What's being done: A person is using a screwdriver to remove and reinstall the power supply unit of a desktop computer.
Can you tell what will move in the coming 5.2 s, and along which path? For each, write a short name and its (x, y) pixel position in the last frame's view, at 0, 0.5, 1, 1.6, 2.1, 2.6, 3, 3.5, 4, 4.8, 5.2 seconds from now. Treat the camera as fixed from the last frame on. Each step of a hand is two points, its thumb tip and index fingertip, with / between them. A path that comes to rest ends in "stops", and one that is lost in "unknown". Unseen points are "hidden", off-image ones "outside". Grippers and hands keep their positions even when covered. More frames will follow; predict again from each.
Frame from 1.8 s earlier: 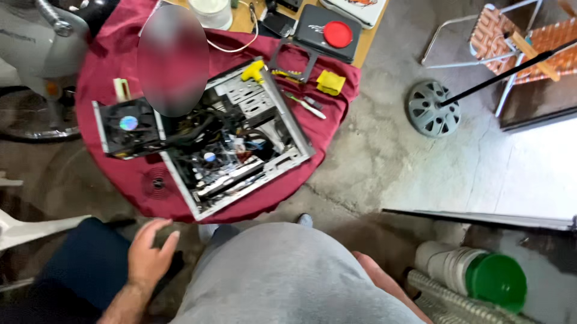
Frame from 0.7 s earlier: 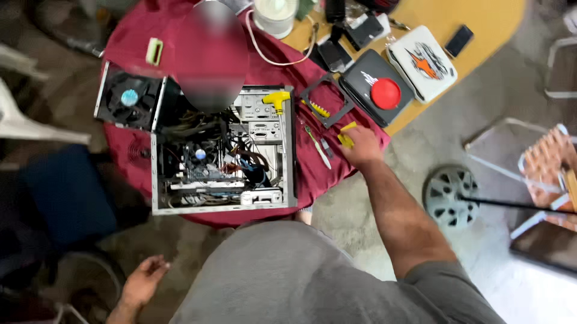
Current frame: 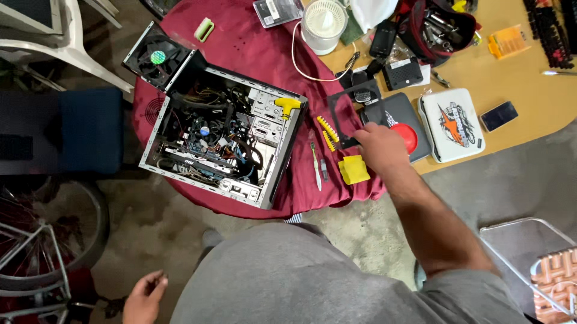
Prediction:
black metal power supply cover: (357, 113) (240, 176) (61, 247) (23, 156) outside (10, 70) (14, 66) (97, 45) (120, 4) (124, 10) (122, 8)
power supply unit with fan: (159, 58) (159, 58) (159, 58) (159, 58) (159, 58) (159, 58) (159, 58) (159, 58) (159, 58) (172, 64) (172, 64)
left hand: (166, 278)/(159, 271) (150, 222)/(132, 181) (35, 223)/(49, 216) (52, 141)/(58, 148) outside/(14, 103) outside (34, 56)/(59, 39) (123, 36)/(138, 26) (148, 23)/(171, 10) (160, 38)/(181, 25) (159, 41)/(179, 25)
right hand: (356, 150)/(357, 141) (277, 205)/(269, 196) (122, 256)/(107, 244) (9, 219)/(67, 124) outside/(30, 84) (49, 141)/(62, 64) (60, 138)/(65, 64) (127, 107)/(132, 30) (139, 74)/outside (144, 78)/(154, 5) (142, 76)/(152, 4)

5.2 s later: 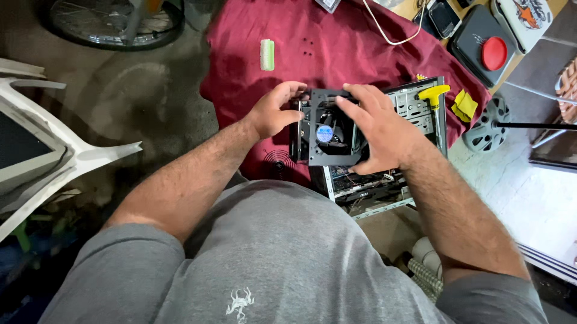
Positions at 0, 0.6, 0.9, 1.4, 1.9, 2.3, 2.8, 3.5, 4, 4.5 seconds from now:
black metal power supply cover: (333, 128) (332, 122) (326, 132) (323, 131) (323, 132) (322, 133) (323, 132) (326, 130) stops
left hand: (301, 118)/(305, 87) (306, 116)/(307, 83) (302, 124)/(306, 87) (300, 126)/(304, 93) (306, 127)/(302, 95) (300, 116)/(297, 91) (307, 128)/(295, 89) (305, 165)/(291, 112) (308, 170)/(295, 118) (311, 169)/(294, 117)
right hand: (352, 171)/(335, 98) (352, 168)/(333, 91) (349, 173)/(325, 105) (341, 170)/(323, 106) (337, 169)/(328, 104) (336, 169)/(324, 107) (334, 169)/(323, 109) (333, 175)/(346, 103) (348, 176)/(363, 104) (347, 171)/(367, 119)

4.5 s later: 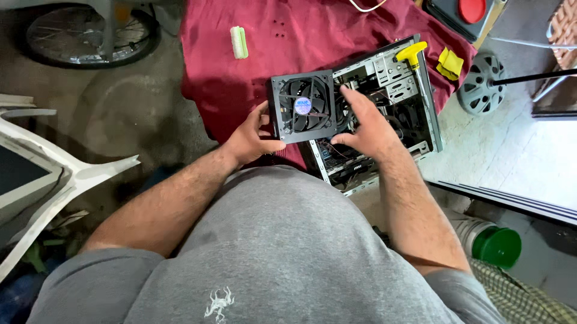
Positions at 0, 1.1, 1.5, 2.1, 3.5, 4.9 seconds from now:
yellow T-handle screwdriver: (412, 54) (412, 54) (412, 54) (412, 54) (428, 145) (359, 80)
left hand: (293, 147)/(271, 101) (250, 90)/(250, 86) (250, 81)/(250, 83) (239, 132)/(238, 129) (270, 90)/(270, 90) (274, 79)/(267, 86)
right hand: (333, 146)/(343, 90) (334, 209)/(340, 203) (334, 247)/(336, 244) (388, 172)/(392, 169) (397, 139)/(403, 134) (331, 82)/(344, 73)

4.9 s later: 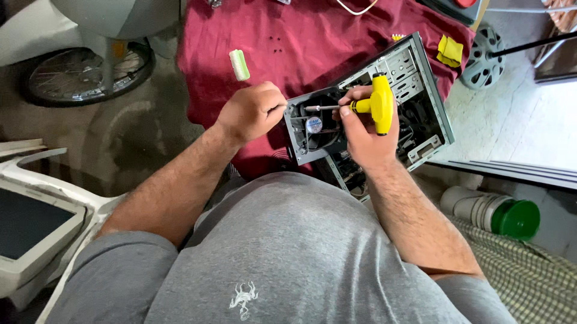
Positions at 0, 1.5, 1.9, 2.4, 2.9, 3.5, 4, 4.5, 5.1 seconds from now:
yellow T-handle screwdriver: (373, 105) (380, 140) (380, 135) (386, 134) (390, 138) (386, 140) (386, 140) (382, 131) (377, 133)
left hand: (282, 103)/(276, 111) (284, 105)/(281, 110) (282, 103)/(277, 112) (282, 106)/(281, 110) (281, 105)/(279, 108) (283, 104)/(280, 109) (286, 105)/(283, 108) (285, 107)/(287, 107) (281, 133)/(277, 113)
right hand: (342, 106)/(355, 95) (348, 141)/(359, 134) (348, 138)/(360, 131) (353, 138)/(364, 132) (355, 141)/(367, 135) (352, 145)/(365, 137) (351, 145)/(364, 137) (355, 136)/(367, 129) (364, 136)/(381, 120)

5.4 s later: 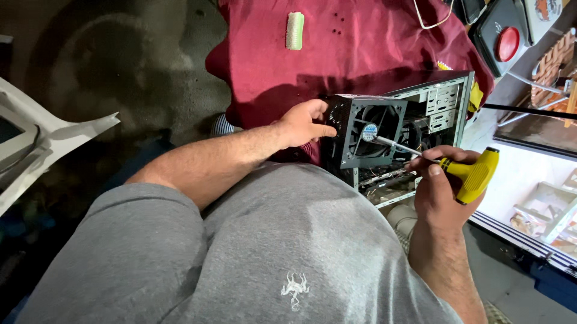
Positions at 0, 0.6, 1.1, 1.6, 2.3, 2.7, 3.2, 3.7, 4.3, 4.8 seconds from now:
yellow T-handle screwdriver: (470, 174) (452, 147) (431, 127) (432, 125) (405, 126) (404, 120) (400, 115) (404, 105) (403, 102) (410, 108)
left hand: (334, 134)/(332, 117) (340, 118)/(342, 83) (349, 112)/(353, 92) (349, 112)/(353, 91) (348, 112)/(353, 94) (356, 110)/(360, 101) (359, 110)/(362, 101) (353, 114)/(360, 100) (352, 130)/(352, 96) (352, 129)/(351, 91)
right hand: (434, 166)/(456, 156) (423, 141)/(469, 113) (405, 121)/(440, 96) (404, 118)/(437, 94) (377, 116)/(387, 106) (370, 116)/(382, 107) (364, 110)/(375, 107) (366, 106)/(371, 102) (372, 109)/(369, 105) (363, 107)/(372, 105)

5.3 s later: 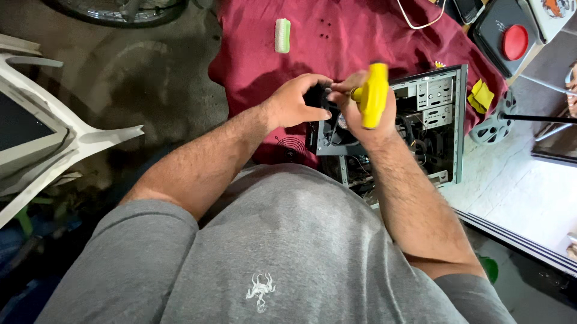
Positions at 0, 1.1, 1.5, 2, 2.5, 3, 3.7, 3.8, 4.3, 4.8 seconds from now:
black metal power supply cover: (343, 121) (343, 123) (344, 122) (344, 122) (344, 121) (349, 120) (354, 136) (355, 137) (355, 129) (352, 119)
power supply unit with fan: (342, 121) (341, 123) (342, 122) (342, 122) (343, 121) (348, 121) (352, 136) (353, 137) (355, 129) (352, 120)
yellow T-handle screwdriver: (371, 95) (371, 98) (363, 95) (365, 95) (392, 125) (406, 131) (406, 173) (405, 175) (405, 165) (393, 146)
left hand: (328, 119)/(330, 83) (326, 93)/(329, 87) (328, 94)/(332, 87) (330, 94)/(331, 88) (333, 109)/(324, 81) (334, 126)/(321, 87) (332, 143)/(329, 94) (333, 144)/(330, 96) (333, 145)/(342, 96) (326, 145)/(350, 90)
right hand: (329, 92)/(330, 86) (331, 92)/(331, 87) (329, 92)/(332, 86) (332, 92)/(332, 85) (348, 93)/(347, 93) (389, 138)/(387, 132) (379, 170)/(379, 159) (377, 172)/(378, 160) (382, 158)/(379, 146) (381, 139)/(388, 123)

